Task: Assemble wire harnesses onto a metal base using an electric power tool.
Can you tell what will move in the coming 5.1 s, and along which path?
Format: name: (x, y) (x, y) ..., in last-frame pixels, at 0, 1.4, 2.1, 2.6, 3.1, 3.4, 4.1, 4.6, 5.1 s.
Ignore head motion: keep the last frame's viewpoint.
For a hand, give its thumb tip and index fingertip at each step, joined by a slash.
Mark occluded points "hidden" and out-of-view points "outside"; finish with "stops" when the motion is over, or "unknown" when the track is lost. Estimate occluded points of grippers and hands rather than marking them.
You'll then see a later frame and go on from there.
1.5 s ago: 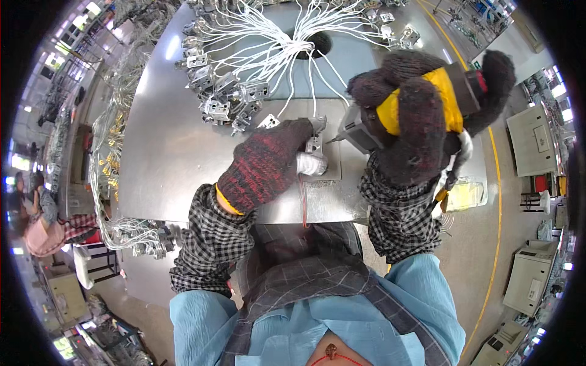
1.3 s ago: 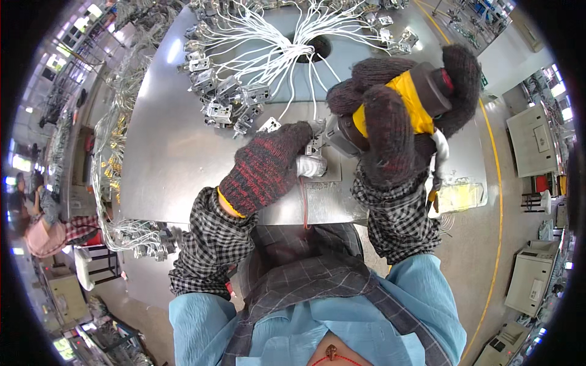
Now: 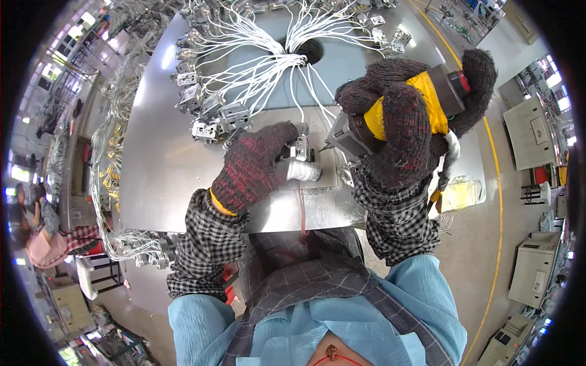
electric screwdriver with yellow tape: (398, 112) (372, 124) (379, 129) (378, 126) (376, 121) (376, 125) (438, 109) (439, 113) (386, 117)
metal thermostat with white lead: hidden hidden hidden hidden hidden (288, 171) (323, 142) (334, 149) (309, 150)
left hand: (311, 174)/(294, 134) (245, 122)/(236, 87) (274, 154)/(265, 113) (210, 126)/(207, 80) (286, 172)/(282, 140) (295, 189)/(294, 144) (335, 170)/(316, 118) (346, 173)/(328, 126) (326, 175)/(304, 136)
right hand: (403, 86)/(476, 55) (349, 114)/(427, 51) (375, 112)/(414, 57) (347, 120)/(399, 64) (331, 121)/(389, 57) (353, 111)/(445, 62) (458, 82)/(508, 67) (484, 117)/(505, 76) (384, 95)/(456, 56)

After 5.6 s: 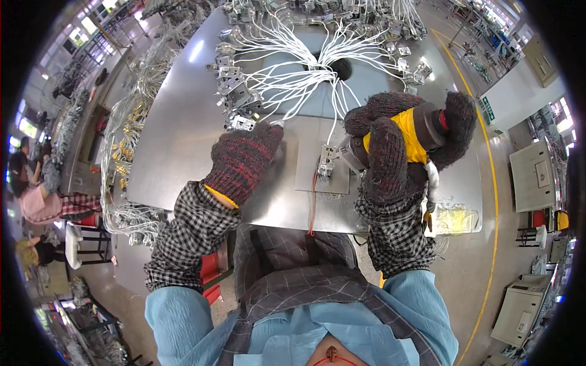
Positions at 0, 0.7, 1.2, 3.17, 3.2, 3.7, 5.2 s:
electric screwdriver with yellow tape: (396, 137) (397, 136) (398, 137) (396, 138) (396, 138) (429, 129) (395, 131)
metal thermostat with white lead: hidden hidden hidden (306, 154) (306, 153) (316, 150) (325, 161)
left hand: (276, 162)/(278, 126) (257, 101)/(247, 73) (291, 120)/(289, 91) (308, 181)/(311, 141) (309, 181)/(311, 141) (330, 175)/(323, 131) (294, 181)/(308, 150)
right hand: (375, 124)/(449, 87) (394, 121)/(462, 88) (396, 119)/(457, 87) (368, 125)/(418, 89) (371, 126)/(423, 91) (455, 129)/(500, 99) (372, 121)/(422, 88)

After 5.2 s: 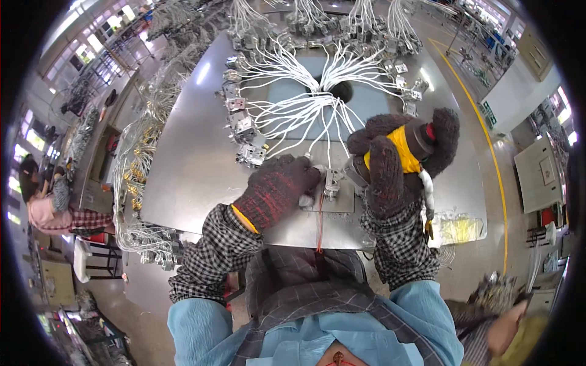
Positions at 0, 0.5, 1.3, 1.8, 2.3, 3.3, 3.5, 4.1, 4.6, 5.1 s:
electric screwdriver with yellow tape: (392, 153) (393, 152) (417, 143) (391, 151) (394, 151) (408, 150) (396, 154) (392, 156) (389, 153) (426, 146)
metal thermostat with white lead: (308, 197) (318, 187) (336, 181) (332, 182) (332, 184) (332, 184) hidden hidden hidden hidden
metal thermostat with white lead: hidden hidden hidden hidden (317, 186) (334, 180) stops
metal thermostat with white lead: hidden hidden hidden hidden hidden hidden hidden hidden (304, 183) (326, 174)
left hand: (304, 202)/(316, 172) (322, 208)/(324, 166) (348, 206)/(335, 164) (342, 206)/(332, 161) (324, 205)/(321, 169) (340, 201)/(325, 170) (343, 202)/(328, 169) (264, 129)/(255, 107) (316, 198)/(314, 160) (344, 202)/(337, 157)
right hand: (370, 145)/(415, 110) (391, 141)/(408, 100) (433, 126)/(470, 101) (362, 155)/(370, 122) (385, 140)/(401, 108) (417, 135)/(459, 103) (388, 140)/(447, 106) (369, 147)/(421, 111) (404, 133)/(379, 110) (438, 134)/(469, 105)

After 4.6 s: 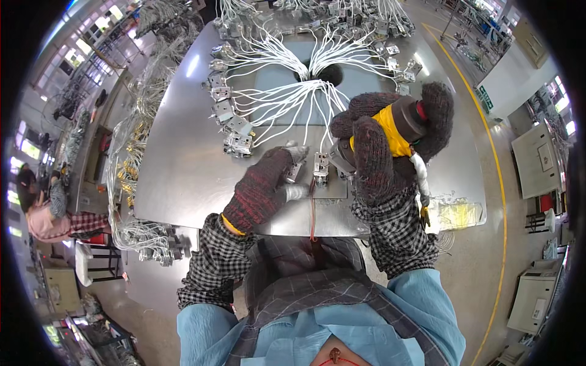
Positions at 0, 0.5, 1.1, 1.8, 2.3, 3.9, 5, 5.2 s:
electric screwdriver with yellow tape: (380, 135) (419, 127) (382, 136) (383, 135) (391, 133) (398, 133) (379, 140) (383, 143)
metal thermostat with white lead: (293, 170) (316, 160) (323, 169) (323, 169) (323, 169) (323, 169) hidden hidden
metal thermostat with white lead: hidden hidden hidden (281, 149) (305, 181) (326, 165) stops
left hand: (307, 185)/(303, 146) (336, 188)/(327, 142) (296, 156)/(286, 110) (291, 166)/(285, 137) (295, 197)/(302, 165) (340, 194)/(314, 153) (338, 194)/(320, 155) (332, 193)/(321, 152)
right hand: (395, 114)/(368, 91) (432, 113)/(464, 84) (361, 129)/(393, 86) (375, 125)/(361, 106) (390, 131)/(379, 114) (390, 117)/(460, 81) (356, 129)/(437, 95) (376, 126)/(453, 94)

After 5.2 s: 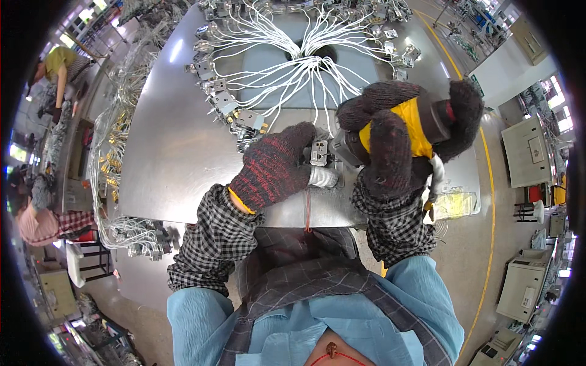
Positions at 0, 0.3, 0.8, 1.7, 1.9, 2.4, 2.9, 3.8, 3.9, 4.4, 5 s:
electric screwdriver with yellow tape: (394, 131) (386, 125) (376, 130) (382, 122) (379, 122) (389, 122) (424, 118) (391, 123) (392, 123) (391, 126) (426, 116)
metal thermostat with white lead: hidden hidden hidden (293, 138) (282, 110) (272, 108) (317, 148) (322, 160) stops
metal thermostat with white lead: hidden hidden hidden hidden hidden hidden hidden hidden hidden (263, 135) (313, 155)
left hand: (328, 180)/(315, 136) (280, 137)/(275, 95) (251, 132)/(246, 110) (271, 139)/(270, 125) (280, 119)/(279, 108) (285, 119)/(285, 101) (325, 171)/(315, 127) (236, 142)/(251, 113) (250, 148)/(257, 117) (277, 163)/(277, 125) (324, 176)/(318, 128)
right hand: (389, 113)/(469, 86) (364, 113)/(449, 75) (335, 119)/(361, 90) (346, 116)/(401, 69) (351, 105)/(411, 61) (385, 105)/(452, 65) (444, 103)/(486, 75) (363, 115)/(433, 68) (360, 119)/(417, 66) (367, 114)/(442, 72) (446, 101)/(475, 70)

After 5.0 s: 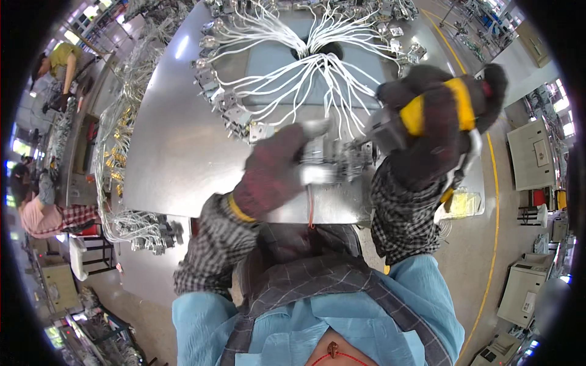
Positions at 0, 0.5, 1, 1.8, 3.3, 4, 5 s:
electric screwdriver with yellow tape: (428, 112) (408, 113) (391, 117) (434, 118) (396, 115) (416, 107) (391, 118)
metal thermostat with white lead: (316, 151) (325, 148) (358, 169) (358, 169) (358, 169) hidden hidden
metal thermostat with white lead: hidden hidden (240, 99) (323, 141) (327, 154) stops
metal thermostat with white lead: hidden hidden (267, 127) hidden (262, 128) (307, 145) (324, 150)
left hand: (327, 172)/(321, 124) (338, 173)/(322, 138) (240, 89)/(232, 62) (340, 173)/(326, 125) (263, 138)/(257, 110) (331, 172)/(324, 126) (324, 165)/(314, 120)
right hand: (449, 97)/(478, 67) (399, 103)/(458, 62) (367, 97)/(439, 54) (461, 101)/(487, 75) (370, 100)/(452, 60) (427, 99)/(481, 70) (375, 96)/(448, 62)

